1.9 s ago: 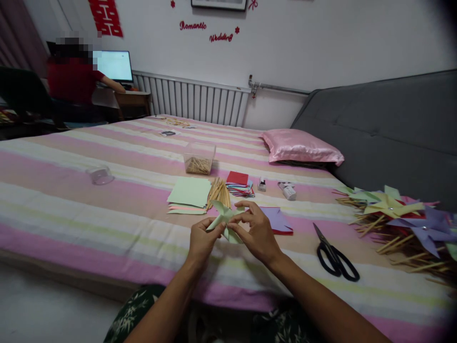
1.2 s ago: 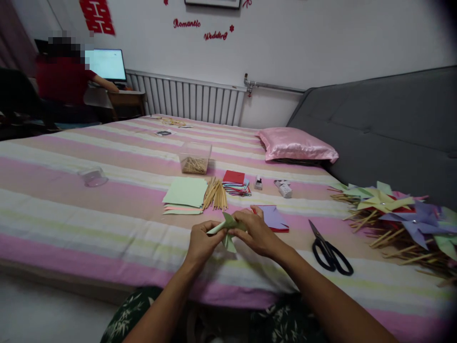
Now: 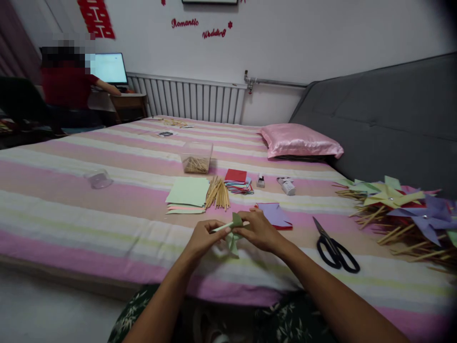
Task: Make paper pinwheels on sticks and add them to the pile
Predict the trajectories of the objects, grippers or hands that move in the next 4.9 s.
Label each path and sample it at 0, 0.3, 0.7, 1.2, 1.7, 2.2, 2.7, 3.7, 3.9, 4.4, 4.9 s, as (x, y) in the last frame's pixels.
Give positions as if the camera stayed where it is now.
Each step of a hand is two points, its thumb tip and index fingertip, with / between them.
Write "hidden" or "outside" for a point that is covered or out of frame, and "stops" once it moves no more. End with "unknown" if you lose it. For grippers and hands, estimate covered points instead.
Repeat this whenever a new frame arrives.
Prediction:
light green paper pinwheel: (233, 230) (230, 244) (227, 258) (230, 260) (229, 259) (244, 226) (232, 242) stops
wooden stick: hidden hidden hidden hidden hidden (218, 217) (210, 218) (220, 229) stops
left hand: (229, 227)/(228, 230) (210, 209)/(210, 212) (218, 203)/(217, 205) (218, 200)/(214, 199) (214, 198)/(212, 203) (221, 222)/(223, 222) (198, 225)/(199, 235) (207, 233)/(205, 246) stops
right hand: (234, 229)/(236, 230) (233, 243)/(236, 244) (232, 257)/(235, 257) (236, 255)/(236, 258) (235, 257)/(236, 256) (245, 228)/(245, 229) (242, 231)/(238, 234) (246, 228)/(236, 235) stops

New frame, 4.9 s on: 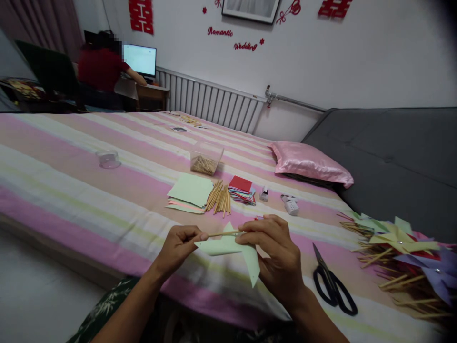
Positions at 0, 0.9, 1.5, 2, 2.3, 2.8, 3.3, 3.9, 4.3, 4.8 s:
light green paper pinwheel: (233, 248) (233, 248) (233, 248) (233, 248) (233, 248) (233, 247) (232, 246) (240, 216) (239, 214) (237, 208)
left hand: (207, 236)/(200, 250) (207, 235)/(199, 249) (207, 236)/(200, 250) (208, 236)/(197, 250) (207, 236)/(198, 251) (208, 238)/(204, 250) (206, 244)/(208, 251) (215, 232)/(214, 248) (214, 229)/(212, 247) (215, 231)/(216, 246)
right hand: (251, 239)/(239, 241) (249, 239)/(238, 243) (249, 240)/(238, 243) (248, 239)/(239, 242) (249, 241)/(239, 244) (248, 240)/(240, 242) (251, 240)/(247, 242) (255, 221)/(262, 203) (264, 214)/(262, 215) (240, 228)/(239, 230)

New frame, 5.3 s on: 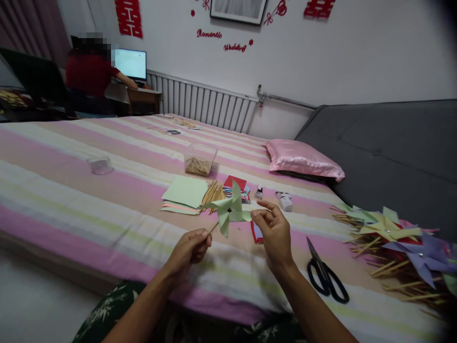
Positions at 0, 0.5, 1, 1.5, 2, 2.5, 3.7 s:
light green paper pinwheel: (230, 210) (226, 206) (225, 206) (222, 204) (221, 204) (229, 210) (244, 212)
wooden stick: (214, 228) (211, 226) (210, 227) (209, 223) (209, 223) (215, 229) (229, 235)
left hand: (209, 231)/(207, 246) (207, 230)/(206, 244) (206, 231)/(205, 244) (204, 229)/(204, 241) (204, 229)/(205, 241) (211, 238)/(210, 247) (224, 248)/(228, 250)
right hand: (253, 210)/(257, 203) (233, 222)/(239, 210) (243, 217)/(250, 205) (240, 220)/(244, 209) (238, 221)/(240, 212) (237, 218)/(239, 210) (243, 211)/(243, 212)

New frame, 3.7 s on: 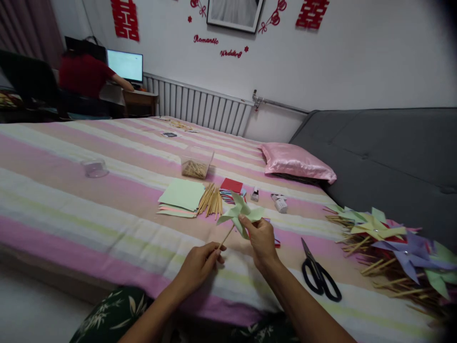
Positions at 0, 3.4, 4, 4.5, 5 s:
light green paper pinwheel: (241, 214) outside stops
wooden stick: (226, 237) (435, 300) stops
right hand: (240, 213)/(240, 214) (456, 298)/(446, 296) (340, 271)/(335, 270) (323, 271)/(334, 267) (318, 272)/(330, 269)

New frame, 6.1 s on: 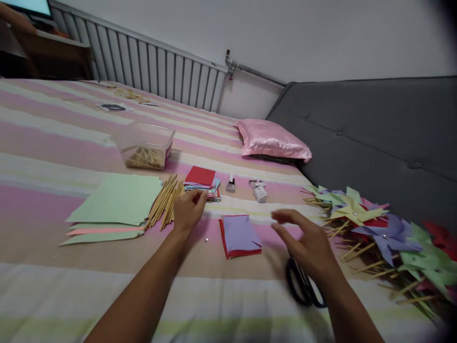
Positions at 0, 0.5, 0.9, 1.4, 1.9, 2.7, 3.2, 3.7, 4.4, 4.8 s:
purple paper square: (239, 233) (239, 233) (239, 233) (243, 233) (245, 220) (230, 201) (233, 204) (234, 206) (233, 207) (233, 211)
left hand: (208, 193)/(208, 198) (216, 197)/(214, 200) (229, 193)/(227, 197) (226, 201)/(224, 207) (237, 205)/(234, 205) (225, 197)/(226, 199) (229, 201)/(232, 204) (233, 203)/(236, 206) (233, 205)/(236, 208) (235, 208)/(234, 206)
right hand: (275, 225)/(272, 218) (254, 223)/(246, 209) (246, 228)/(244, 214) (250, 222)/(245, 214) (255, 206)/(251, 208) (258, 194)/(254, 189) (245, 216)/(240, 214) (240, 207)/(241, 212) (239, 206)/(242, 212) (237, 209)/(240, 214)

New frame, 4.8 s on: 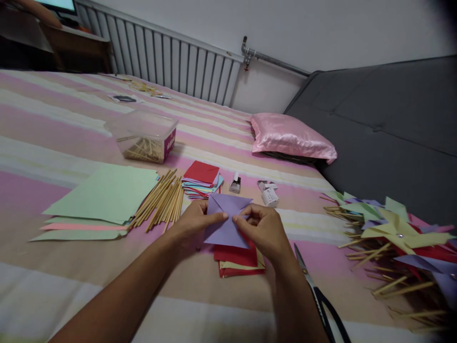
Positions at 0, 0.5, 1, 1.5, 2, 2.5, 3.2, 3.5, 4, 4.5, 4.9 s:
purple paper square: (228, 219) (228, 218) (224, 214) (215, 201) (217, 202) (220, 201) (223, 203) (221, 203) (218, 201) (226, 205) (223, 217)
left hand: (230, 216)/(232, 212) (228, 217)/(228, 209) (226, 212)/(226, 203) (214, 200)/(213, 192) (219, 203)/(217, 201) (221, 204)/(219, 201) (225, 206)/(220, 205) (225, 205)/(222, 202) (222, 202)/(219, 197) (227, 207)/(228, 206) (226, 214)/(226, 214)
right hand: (234, 217)/(238, 222) (237, 214)/(240, 193) (247, 203)/(249, 185) (231, 225)/(220, 212) (226, 211)/(223, 214) (227, 205)/(228, 212) (228, 204)/(231, 213) (226, 205)/(230, 216) (226, 205)/(249, 188) (232, 204)/(240, 190) (227, 213)/(232, 196)

